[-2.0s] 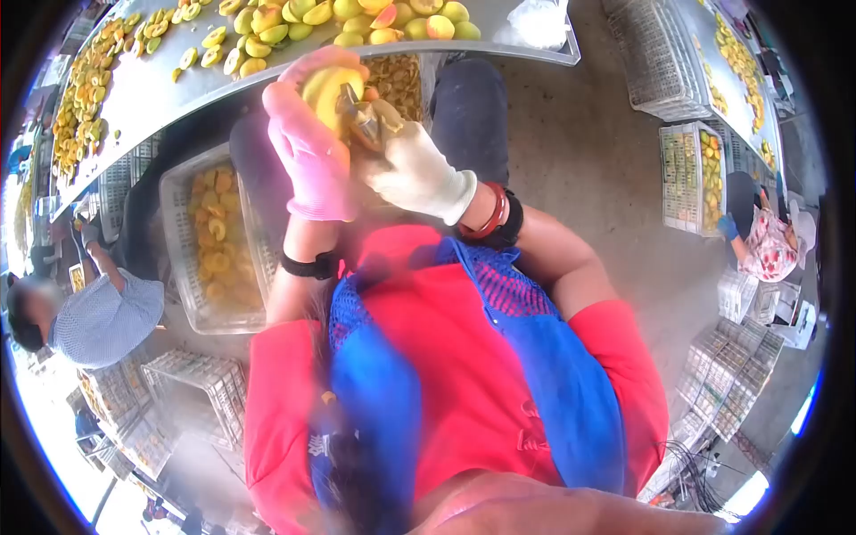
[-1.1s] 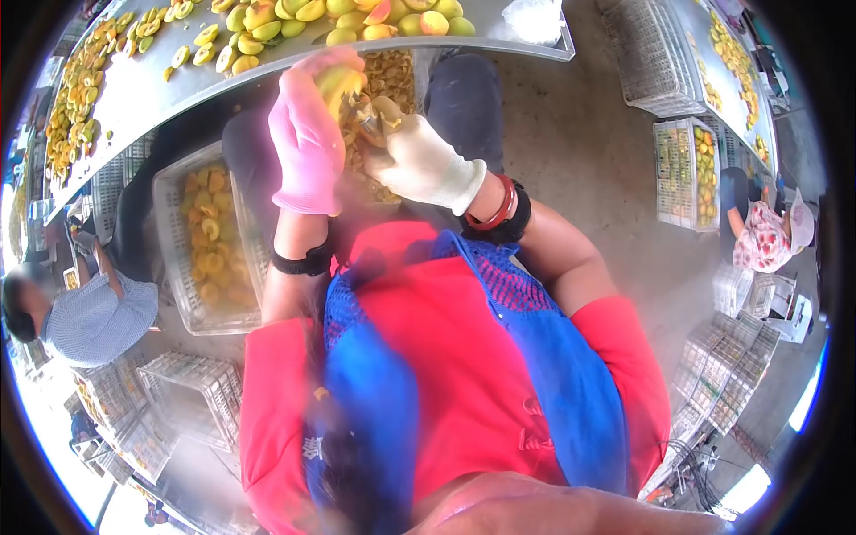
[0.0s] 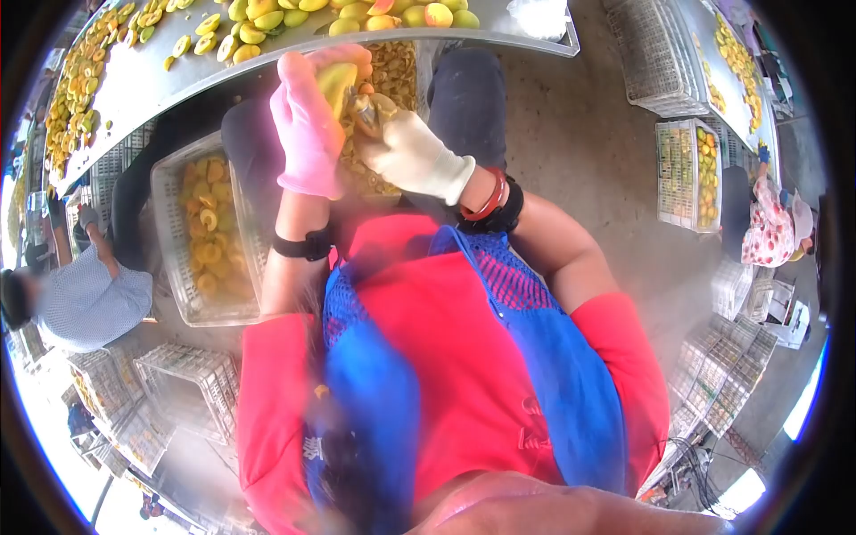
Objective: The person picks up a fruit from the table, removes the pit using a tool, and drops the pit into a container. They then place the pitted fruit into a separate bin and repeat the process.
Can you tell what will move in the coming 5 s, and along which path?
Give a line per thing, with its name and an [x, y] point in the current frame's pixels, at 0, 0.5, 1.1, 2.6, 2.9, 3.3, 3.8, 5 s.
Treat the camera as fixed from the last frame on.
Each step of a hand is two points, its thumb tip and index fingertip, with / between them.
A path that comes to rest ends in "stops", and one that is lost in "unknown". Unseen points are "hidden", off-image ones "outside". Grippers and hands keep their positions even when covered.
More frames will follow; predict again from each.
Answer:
metal pitting tool: [364, 114] [363, 115] [359, 116] [348, 143] [349, 144] [330, 137] [339, 115] [362, 68]
yellow peach half: [336, 88] [340, 88] [340, 88] [342, 108] [343, 112] [315, 97] hidden hidden
left hand: [289, 58]/[352, 54] [298, 55]/[358, 65] [308, 58]/[345, 61] [310, 77]/[351, 87] [306, 77]/[356, 94] [248, 65]/[323, 63] [150, 176]/[159, 176] [289, 12]/[293, 3]
right hand: [361, 145]/[352, 132] [361, 147]/[352, 123] [357, 149]/[346, 132] [350, 175]/[361, 174] [352, 179]/[359, 176] [330, 162]/[314, 141] [337, 140]/[337, 128] [355, 95]/[362, 78]

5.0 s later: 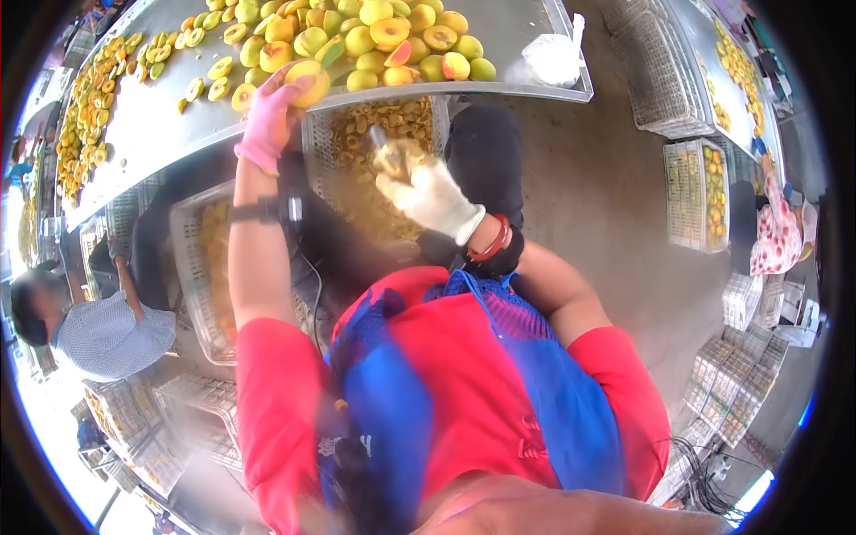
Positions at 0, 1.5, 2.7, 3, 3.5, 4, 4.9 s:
metal pitting tool: [385, 150] [394, 185] [393, 205] [398, 216] [397, 236] [397, 213] [379, 188]
yellow peach half: [308, 83] [342, 184] [383, 184] [383, 189] [394, 206] hidden hidden
left hand: [305, 81]/[307, 67] [290, 183]/[332, 137] [354, 189]/[378, 162] [363, 185]/[385, 162] [370, 197]/[401, 180] [180, 218]/[172, 223] [298, 74]/[268, 69]
right hand: [380, 179]/[386, 159] [397, 211]/[408, 191] [385, 233]/[372, 219] [386, 235]/[393, 235] [395, 270]/[408, 264] [399, 236]/[394, 218] [376, 213]/[381, 208]

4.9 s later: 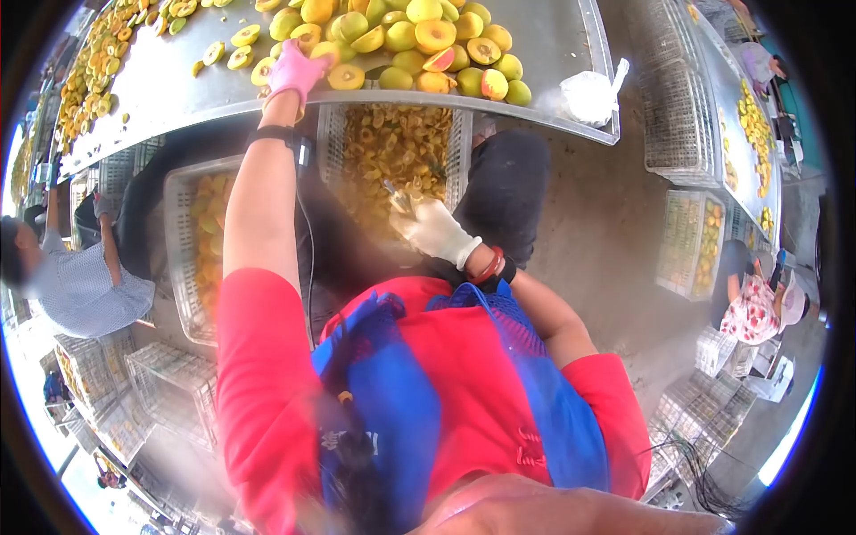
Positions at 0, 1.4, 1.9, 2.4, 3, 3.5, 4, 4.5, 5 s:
metal pitting tool: [397, 198] [421, 191] [409, 200] [405, 202] [409, 203] [516, 111] [525, 106] [457, 170] [444, 187]
yellow peach half: hidden [340, 166] [386, 183] [394, 188] [415, 202] [334, 95] [378, 77] [447, 154] [444, 167]
left hand: [329, 59]/[297, 47] [279, 163]/[328, 131] [349, 179]/[366, 142] [351, 175]/[383, 145] [392, 199]/[407, 195] [307, 59]/[329, 55] [354, 45]/[378, 47] [421, 117]/[453, 110] [407, 136]/[447, 135]
right hand: [391, 223]/[395, 218] [419, 205]/[422, 186] [406, 220]/[419, 200] [412, 224]/[425, 202] [408, 233]/[420, 206] [502, 127]/[511, 120] [517, 123]/[525, 105] [447, 199]/[466, 174] [431, 215]/[440, 183]

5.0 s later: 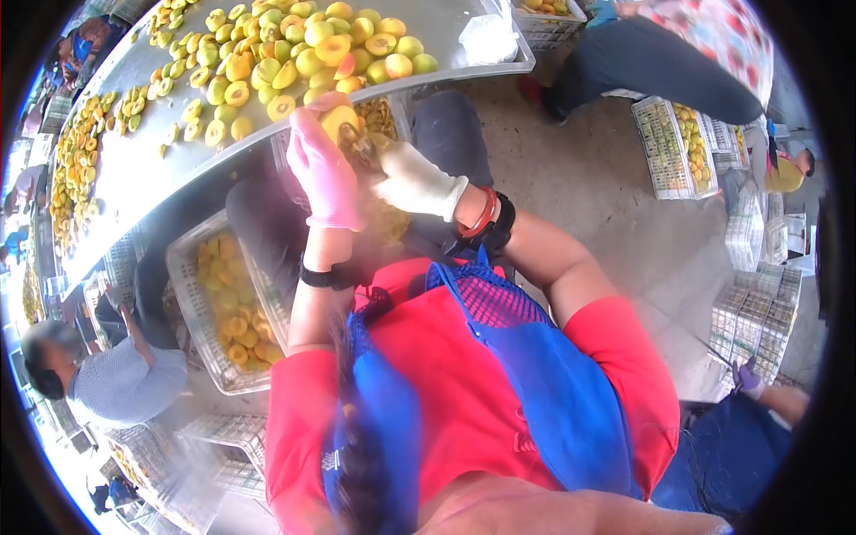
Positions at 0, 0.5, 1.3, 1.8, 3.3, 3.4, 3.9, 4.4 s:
metal pitting tool: [361, 150] [361, 160] [356, 180] [356, 192] [346, 157] [338, 158] [338, 168] [344, 168]
yellow peach half: [341, 127] [340, 134] [336, 148] [352, 165] hidden hidden hidden hidden
yellow peach half: hidden hidden hidden hidden [284, 115] [285, 131] [307, 161] [310, 160]
left hand: [296, 113]/[337, 104] [283, 118]/[334, 107] [260, 146]/[331, 117] [312, 139]/[354, 143] [284, 98]/[283, 95] [278, 110]/[290, 101] [262, 152]/[307, 125] [258, 163]/[306, 126]
right hand: [359, 177]/[358, 149] [368, 193]/[356, 180] [352, 207]/[364, 208] [353, 221]/[363, 218] [346, 184]/[344, 166] [339, 181]/[340, 161] [336, 193]/[338, 170] [344, 205]/[326, 187]

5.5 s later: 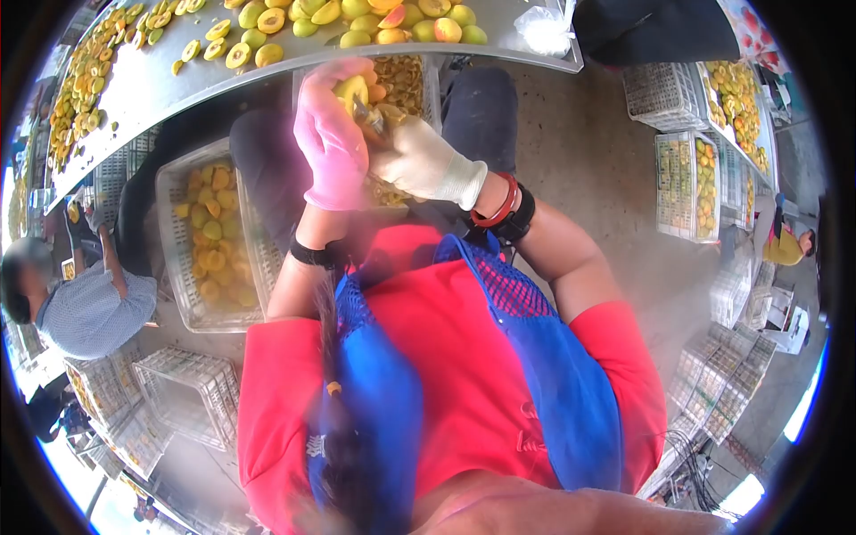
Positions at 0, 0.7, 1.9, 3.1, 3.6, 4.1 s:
metal pitting tool: [369, 120] [372, 139] [382, 163] [413, 119] [416, 90] [386, 98]
yellow peach half: [352, 95] [355, 115] hidden hidden hidden hidden
yellow peach half: hidden hidden hidden [390, 10] [380, 14] [368, 68]
left hand: [314, 87]/[360, 70] [312, 85]/[377, 88] [378, 113]/[390, 122] [398, 0]/outside [386, 12]/[374, 3] [365, 61]/[363, 44]
right hand: [363, 160]/[357, 131] [364, 169]/[357, 151] [367, 182]/[367, 174] [396, 131]/[401, 134] [402, 105]/[410, 91] [378, 125]/[377, 108]

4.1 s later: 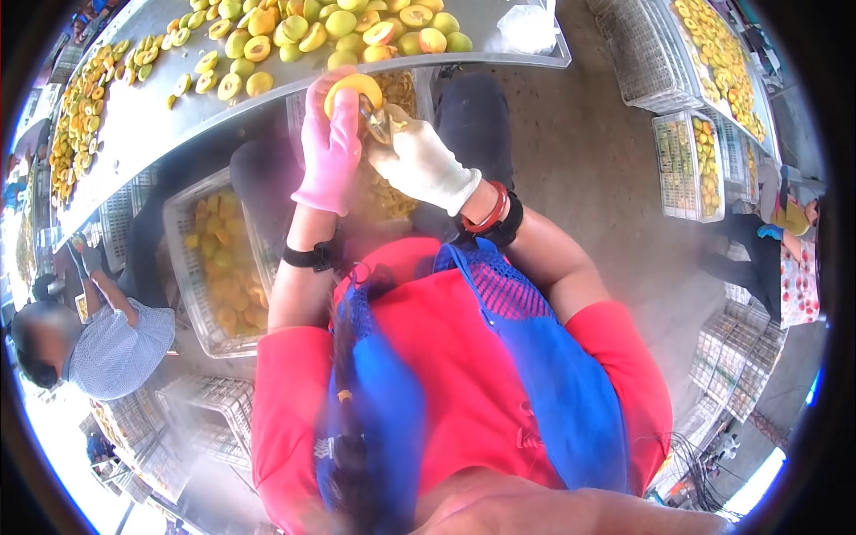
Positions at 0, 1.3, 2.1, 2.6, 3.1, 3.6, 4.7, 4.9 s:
metal pitting tool: [376, 122] [381, 155] [423, 117] [403, 101] [382, 124] [382, 136] [357, 146] [370, 160]
yellow peach half: [354, 96] [211, 158] hidden hidden hidden hidden hidden hidden
yellow peach half: hidden hidden hidden [369, 65] [360, 100] [369, 106] [330, 115] [227, 147]
left hand: [350, 90]/[347, 71] [194, 159]/[187, 150] [403, 44]/[370, 26] [382, 69]/[374, 52] [344, 99]/[352, 77] [354, 103]/[361, 83] [308, 114]/[313, 93] [210, 143]/[210, 138]
right hand: [371, 150]/[369, 133] [383, 176]/[386, 163] [418, 134]/[425, 119] [398, 122]/[405, 98] [376, 148]/[384, 122] [374, 165]/[368, 159] [360, 164]/[366, 149] [385, 175]/[387, 160]

